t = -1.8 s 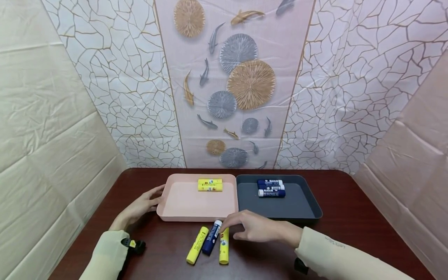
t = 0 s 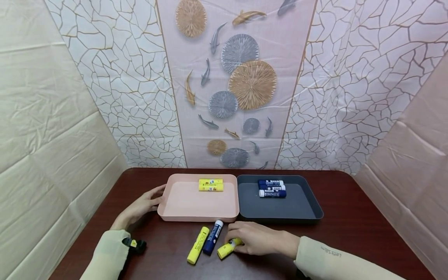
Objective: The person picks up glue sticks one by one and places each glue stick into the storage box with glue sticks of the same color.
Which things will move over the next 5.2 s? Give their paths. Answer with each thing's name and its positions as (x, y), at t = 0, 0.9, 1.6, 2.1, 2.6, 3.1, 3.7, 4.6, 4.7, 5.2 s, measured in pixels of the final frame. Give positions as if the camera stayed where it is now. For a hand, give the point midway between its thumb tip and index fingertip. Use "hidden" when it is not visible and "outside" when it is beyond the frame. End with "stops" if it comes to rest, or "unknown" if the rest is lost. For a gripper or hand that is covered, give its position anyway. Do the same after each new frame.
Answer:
yellow glue stick: (230, 247) (232, 237) (230, 223) (228, 206) (223, 194) (220, 184) (212, 183) (206, 186) (206, 186) (208, 192)
right hand: (233, 246) (233, 236) (231, 222) (230, 205) (225, 193) (222, 183) (214, 181) (206, 184) (206, 185) (211, 191)

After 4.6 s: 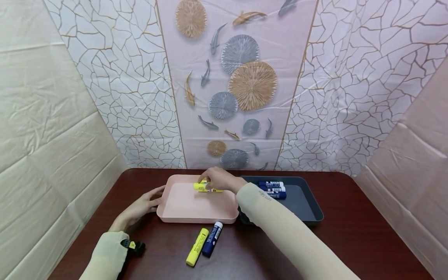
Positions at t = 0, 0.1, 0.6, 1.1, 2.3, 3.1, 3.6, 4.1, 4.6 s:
yellow glue stick: (206, 187) (206, 187) (208, 193) stops
right hand: (206, 185) (206, 186) (210, 192) (211, 193) (213, 188) (223, 216) (222, 227) (219, 235) (219, 239)

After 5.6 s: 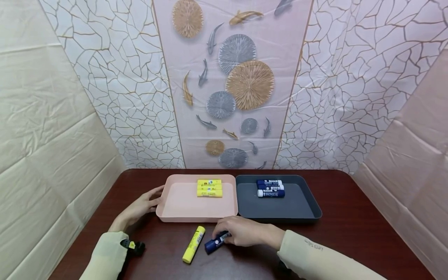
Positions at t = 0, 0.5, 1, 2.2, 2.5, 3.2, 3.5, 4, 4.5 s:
dark blue glue stick: (219, 241) (219, 242) (222, 238) (244, 216) (257, 208) (271, 198) stops
right hand: (223, 239) (223, 240) (224, 236) (246, 213) (258, 206) (273, 196) stops

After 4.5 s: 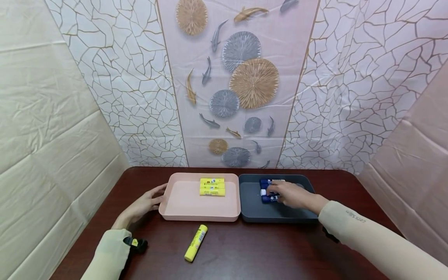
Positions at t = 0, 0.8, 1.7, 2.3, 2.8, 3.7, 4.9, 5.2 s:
dark blue glue stick: (274, 199) (273, 200) (282, 212) stops
yellow glue stick: (196, 243) (196, 243) (196, 243) (196, 243) (196, 243) (196, 245) (195, 241) (197, 228)
right hand: (276, 197) (275, 197) (267, 192) (241, 202) (218, 220) (200, 243) (198, 240) (200, 227)

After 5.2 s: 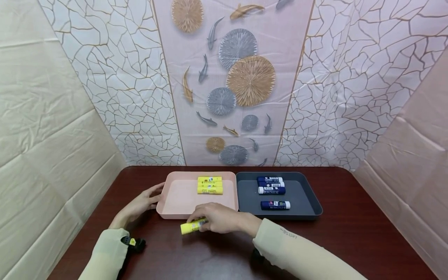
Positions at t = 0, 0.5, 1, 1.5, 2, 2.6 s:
yellow glue stick: (195, 226) (204, 203) (206, 192) (205, 188) (206, 192) (204, 195)
right hand: (198, 226) (207, 203) (209, 192) (208, 188) (209, 191) (209, 193)

